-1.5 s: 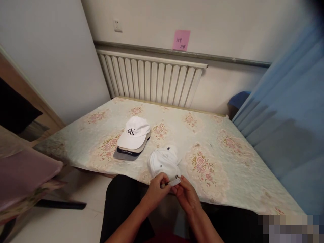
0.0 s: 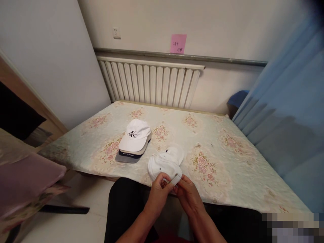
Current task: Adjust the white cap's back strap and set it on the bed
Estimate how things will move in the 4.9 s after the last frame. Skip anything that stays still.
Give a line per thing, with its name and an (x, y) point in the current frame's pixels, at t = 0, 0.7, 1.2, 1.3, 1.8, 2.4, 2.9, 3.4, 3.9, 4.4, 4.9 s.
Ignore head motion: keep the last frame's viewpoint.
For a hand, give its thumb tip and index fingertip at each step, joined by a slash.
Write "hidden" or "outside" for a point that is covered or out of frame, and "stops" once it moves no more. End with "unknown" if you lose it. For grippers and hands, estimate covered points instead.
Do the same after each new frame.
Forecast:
white cap with navy polo logo: (166, 165) (165, 165) (167, 167) (167, 166) (166, 165) (168, 164) (190, 150) (187, 165) (188, 166) stops
left hand: (173, 184)/(170, 182) (169, 179)/(170, 182) (176, 186)/(175, 185) (177, 187)/(175, 185) (175, 185)/(170, 185) (176, 182)/(170, 180) (184, 160)/(179, 157) (179, 173)/(176, 170) (176, 173)/(177, 173) (178, 176)/(177, 176) (181, 178)/(177, 178)
right hand: (176, 177)/(175, 173) (176, 178)/(174, 175) (178, 182)/(177, 176) (177, 183)/(177, 177) (178, 183)/(176, 175) (178, 175)/(176, 168) (188, 157)/(191, 147) (186, 169)/(185, 167) (184, 171)/(183, 168) (184, 174)/(183, 170) (183, 174)/(183, 170)

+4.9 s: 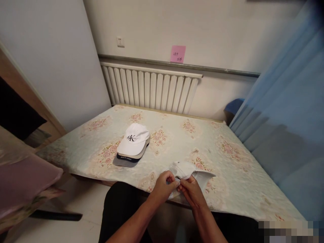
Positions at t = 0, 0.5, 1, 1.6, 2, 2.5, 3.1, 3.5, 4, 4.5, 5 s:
left hand: (177, 183)/(174, 183) (175, 181)/(173, 183) (174, 183)/(171, 183) (171, 181)/(168, 183) (169, 183)/(167, 184) (171, 182)/(168, 183) (168, 193)/(170, 198) (166, 180)/(170, 179) (163, 180)/(167, 178) (163, 179)/(164, 177) (166, 173)/(169, 166)
right hand: (180, 179)/(180, 175) (179, 179)/(179, 176) (177, 181)/(177, 176) (174, 183)/(174, 178) (175, 182)/(174, 177) (175, 183)/(173, 178) (176, 180)/(175, 176) (174, 179)/(174, 174) (172, 178)/(173, 180) (179, 172)/(177, 172) (186, 173)/(188, 164)

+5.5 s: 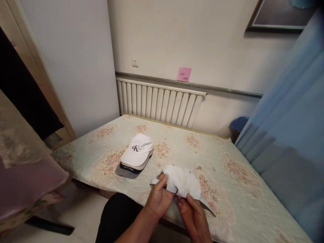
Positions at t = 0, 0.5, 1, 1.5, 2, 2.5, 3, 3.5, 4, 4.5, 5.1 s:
white cap with navy polo logo: (182, 182) (185, 183) (191, 182) (193, 178) (189, 177) (192, 177) (190, 173) (184, 170) (183, 171) (183, 172) (188, 173)
left hand: (168, 175)/(171, 168) (175, 179)/(178, 169) (167, 182)/(175, 178) (172, 175)/(176, 171) (180, 188)/(178, 172) (170, 171)/(174, 168) (173, 168)/(178, 162) (164, 166)/(168, 160) (162, 167)/(167, 160) (160, 168)/(165, 162) (166, 170)/(170, 165)
right hand: (186, 194)/(189, 184) (194, 187)/(189, 177) (206, 184)/(201, 175) (213, 184)/(210, 174) (209, 184)/(206, 175) (213, 187)/(209, 177) (205, 181)/(202, 173) (202, 178)/(198, 170) (208, 180)/(201, 172) (208, 182)/(203, 174) (195, 183)/(192, 177)

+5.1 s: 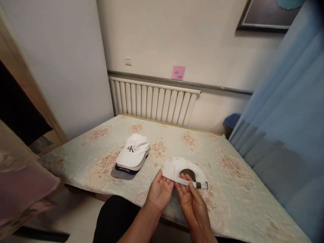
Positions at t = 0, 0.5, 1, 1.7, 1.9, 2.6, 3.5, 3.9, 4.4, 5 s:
white cap with navy polo logo: (184, 171) (191, 174) (195, 176) (191, 179) (190, 180) (183, 193) (178, 197) (181, 197) (178, 197) (179, 199)
left hand: (162, 170)/(166, 165) (176, 177)/(182, 176) (175, 198)/(173, 191) (172, 193)/(175, 184) (173, 195)/(176, 186) (166, 190)/(176, 192) (160, 180)/(177, 182) (163, 186)/(182, 189) (158, 190)/(179, 191) (161, 190)/(178, 192)
right hand: (191, 181)/(188, 175) (189, 180)/(184, 175) (200, 177)/(196, 169) (190, 181)/(185, 181) (186, 183)/(183, 185) (201, 181)/(189, 177) (190, 185)/(183, 185) (191, 185)/(186, 186) (188, 187)/(183, 188) (189, 188)/(182, 187)

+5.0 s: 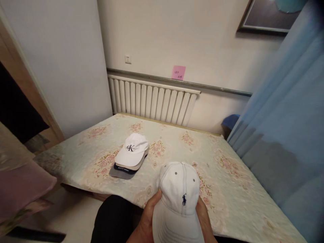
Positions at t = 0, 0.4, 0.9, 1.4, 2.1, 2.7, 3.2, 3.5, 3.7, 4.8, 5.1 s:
white cap with navy polo logo: (179, 199) (179, 199) (180, 200) (181, 189) (172, 171) (168, 173) (165, 172) (165, 173) (165, 173) (167, 171) (166, 170)
left hand: (161, 190)/(178, 192) (164, 190)/(180, 194) (164, 192)/(182, 196) (164, 180)/(177, 179) (164, 163)/(176, 167) (161, 164)/(172, 167) unknown
right hand: (189, 189)/(181, 188) (190, 188)/(183, 188) (191, 190)/(182, 190) (192, 182)/(186, 180) (182, 168)/(176, 167) (179, 171)/(175, 168) (174, 178)/(178, 171) (172, 175)/(172, 172) (173, 174)/(173, 171) (172, 172)/(174, 167) (173, 172)/(174, 166)

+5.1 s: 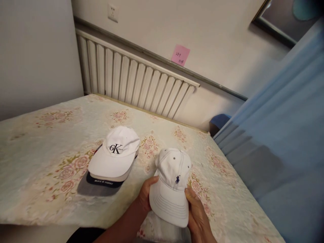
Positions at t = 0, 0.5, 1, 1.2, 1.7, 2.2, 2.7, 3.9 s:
white cap with navy polo logo: (171, 183) (174, 183) (178, 185) (180, 188) (179, 190) (172, 185) (176, 149) (162, 142)
left hand: (159, 179)/(171, 180) (163, 174)/(173, 176) (165, 177)/(174, 176) (167, 179)/(176, 176) (167, 176)/(176, 178) (163, 172)/(167, 167) (156, 169)/(158, 169) (153, 169)/(154, 169)
right hand: (184, 188)/(181, 178) (186, 188)/(185, 179) (198, 183)/(193, 178) (199, 181)/(188, 178) (202, 182)/(186, 179) (189, 207)/(182, 194) (184, 164)/(184, 159) (169, 152)/(169, 154)

